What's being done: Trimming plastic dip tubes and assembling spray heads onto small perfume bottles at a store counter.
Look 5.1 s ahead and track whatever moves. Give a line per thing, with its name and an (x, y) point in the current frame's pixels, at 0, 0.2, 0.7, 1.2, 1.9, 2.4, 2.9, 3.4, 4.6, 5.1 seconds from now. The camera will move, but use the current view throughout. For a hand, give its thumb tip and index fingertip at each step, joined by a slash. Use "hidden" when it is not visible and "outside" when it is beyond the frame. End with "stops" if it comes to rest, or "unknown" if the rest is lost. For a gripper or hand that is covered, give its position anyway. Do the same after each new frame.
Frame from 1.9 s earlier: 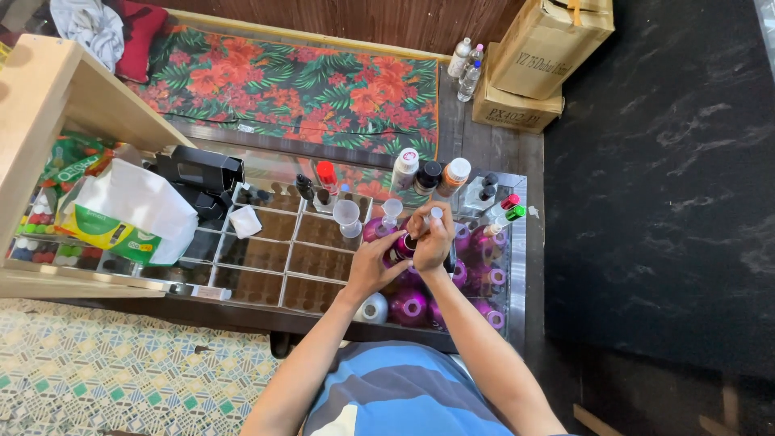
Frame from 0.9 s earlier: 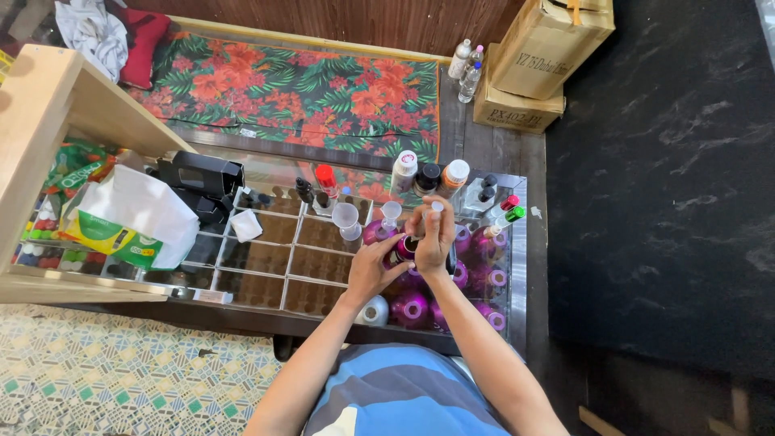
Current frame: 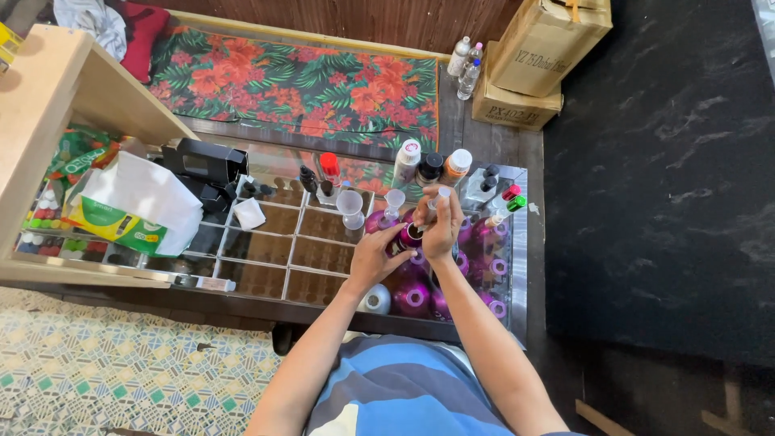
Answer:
clear plastic syringe: (438, 200) (443, 204) (466, 210) (488, 209) (490, 187) stops
left hand: (413, 254)/(405, 225) (414, 255)/(407, 224) (414, 255)/(405, 227) (415, 255)/(404, 227) (396, 238)/(394, 223) stops
right hand: (450, 197)/(427, 191) (468, 202)/(430, 201) (496, 214)/(450, 211) (521, 217)/(474, 211) (531, 195)/(483, 188) (519, 186)/(477, 187) (516, 184)/(477, 188) stops

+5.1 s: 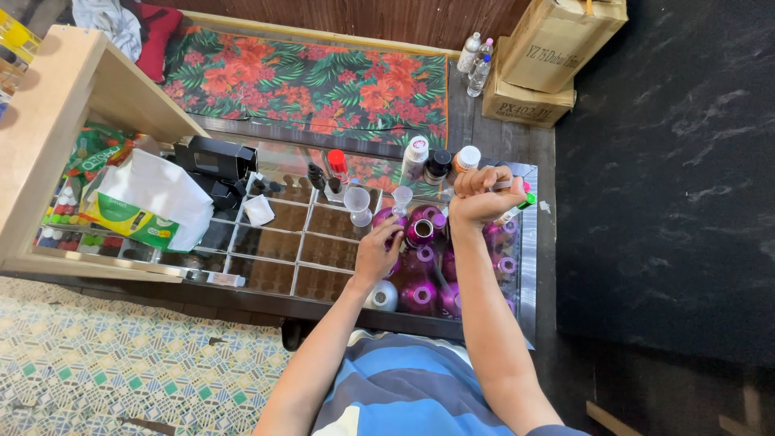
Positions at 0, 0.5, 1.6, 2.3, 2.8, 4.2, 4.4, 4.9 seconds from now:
clear plastic syringe: (499, 185) (497, 185) (511, 191) (530, 209) (528, 214) (439, 191) (431, 198) (418, 209)
left hand: (403, 232)/(405, 228) (403, 233)/(404, 228) (404, 238)/(408, 228) (420, 251)/(412, 223) stops
right hand: (521, 179)/(488, 186) (519, 177)/(489, 185) (533, 182)/(506, 190) (554, 203)/(523, 213) (547, 208)/(522, 215) (433, 197)/(438, 179) (422, 209)/(428, 191) (442, 233)/(433, 212)

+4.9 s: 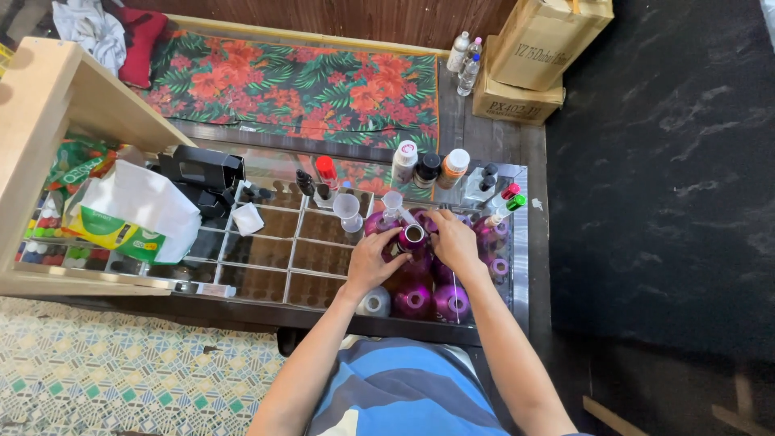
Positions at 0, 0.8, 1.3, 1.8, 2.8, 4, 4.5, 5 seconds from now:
purple metal bottle: (409, 239) (407, 240) (407, 242) (408, 241) (407, 239) (406, 239) (397, 228) (371, 183)
purple bottle cap: hidden (414, 235) (410, 238) (412, 233) (410, 233) (410, 233) (399, 222) (372, 174)
narrow clear measuring cylinder: (391, 206) (391, 206) (391, 206) (391, 206) (391, 206) (390, 205) (379, 224) (375, 228)
left hand: (411, 256)/(402, 228) (411, 257)/(403, 227) (411, 256)/(403, 229) (412, 257)/(404, 228) (409, 255)/(403, 228) (391, 235)/(393, 222) (384, 251)/(385, 234) (381, 255)/(382, 242)
right hand: (433, 237)/(424, 216) (412, 244)/(418, 236) (415, 247)/(409, 235) (417, 243)/(414, 222) (416, 246)/(418, 223) (406, 246)/(415, 226) (397, 233)/(405, 212) (373, 185)/(378, 166)

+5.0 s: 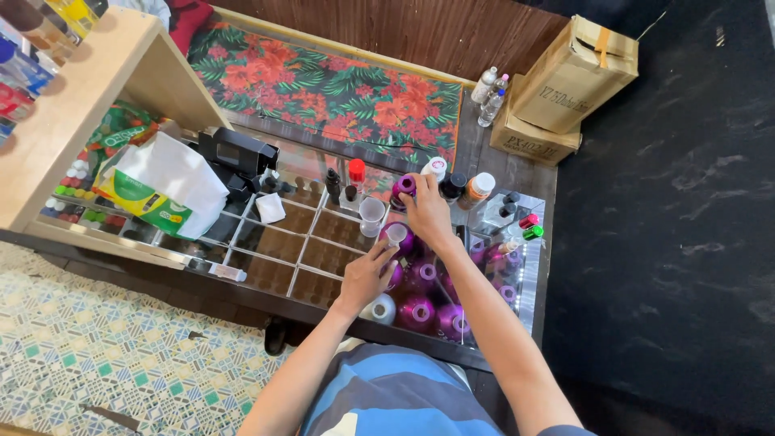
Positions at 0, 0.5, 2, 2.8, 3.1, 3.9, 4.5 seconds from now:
purple metal bottle: (403, 191) (414, 173) stops
purple bottle cap: (407, 183) (418, 162) stops
narrow clear measuring cylinder: (395, 236) (395, 238) (419, 226) (426, 219) stops
small dropper bottle: (507, 247) (507, 247) (507, 247) (507, 249) (447, 242) (421, 250) (420, 251)
small white dropper cap: (512, 245) (512, 245) (512, 245) (509, 245) (448, 238) (431, 245) (430, 246)
left hand: (396, 263)/(398, 251) (396, 263)/(398, 251) (416, 254)/(420, 239) stops
right hand: (400, 195)/(408, 178) (401, 222)/(402, 219) (436, 230)/(441, 226) (500, 243)/(509, 239) (438, 243)/(448, 232) (431, 250)/(428, 232) (432, 255)/(426, 237)

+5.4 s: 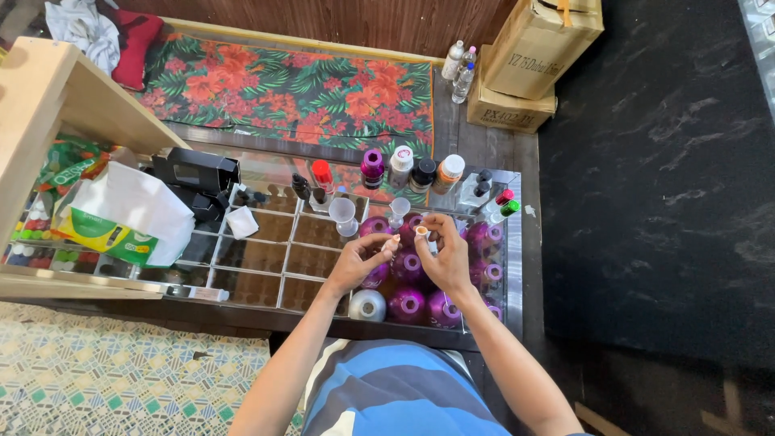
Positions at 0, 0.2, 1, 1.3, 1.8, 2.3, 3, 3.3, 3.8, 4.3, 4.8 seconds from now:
small dropper bottle: (390, 245) (389, 243) (399, 243) (402, 240) (422, 206) (415, 199) stops
small white dropper cap: (421, 231) (418, 232) hidden hidden (407, 248) stops
right hand: (420, 237)/(426, 225) (413, 239)/(416, 229) (410, 238)/(398, 230) (410, 239)/(401, 229) (419, 206)/(425, 193) (405, 201)/(418, 189) (402, 199)/(414, 194) stops

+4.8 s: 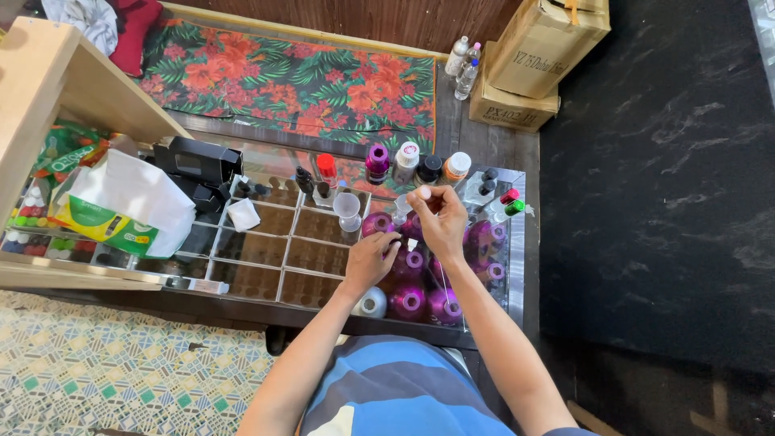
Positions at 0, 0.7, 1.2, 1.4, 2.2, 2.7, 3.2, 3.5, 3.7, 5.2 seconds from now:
small dropper bottle: (423, 194) (424, 195) (424, 195) (424, 198) (417, 231) (399, 231) (398, 233) (397, 233) (400, 237) (399, 242)
left hand: (398, 244)/(401, 240) (398, 244)/(401, 240) (397, 245)/(400, 240) (397, 245)/(400, 240) (408, 248)/(406, 233) (409, 239)/(403, 224) (408, 241)/(402, 222) (408, 241)/(403, 224) stops
right hand: (408, 194)/(420, 195) (410, 194)/(422, 195) (412, 195)/(424, 197) (416, 187)/(424, 192) (415, 239)/(423, 223) (415, 242)/(416, 224) (420, 249)/(409, 241) (420, 240)/(419, 232) (416, 234)/(418, 226) (404, 244)/(405, 231)

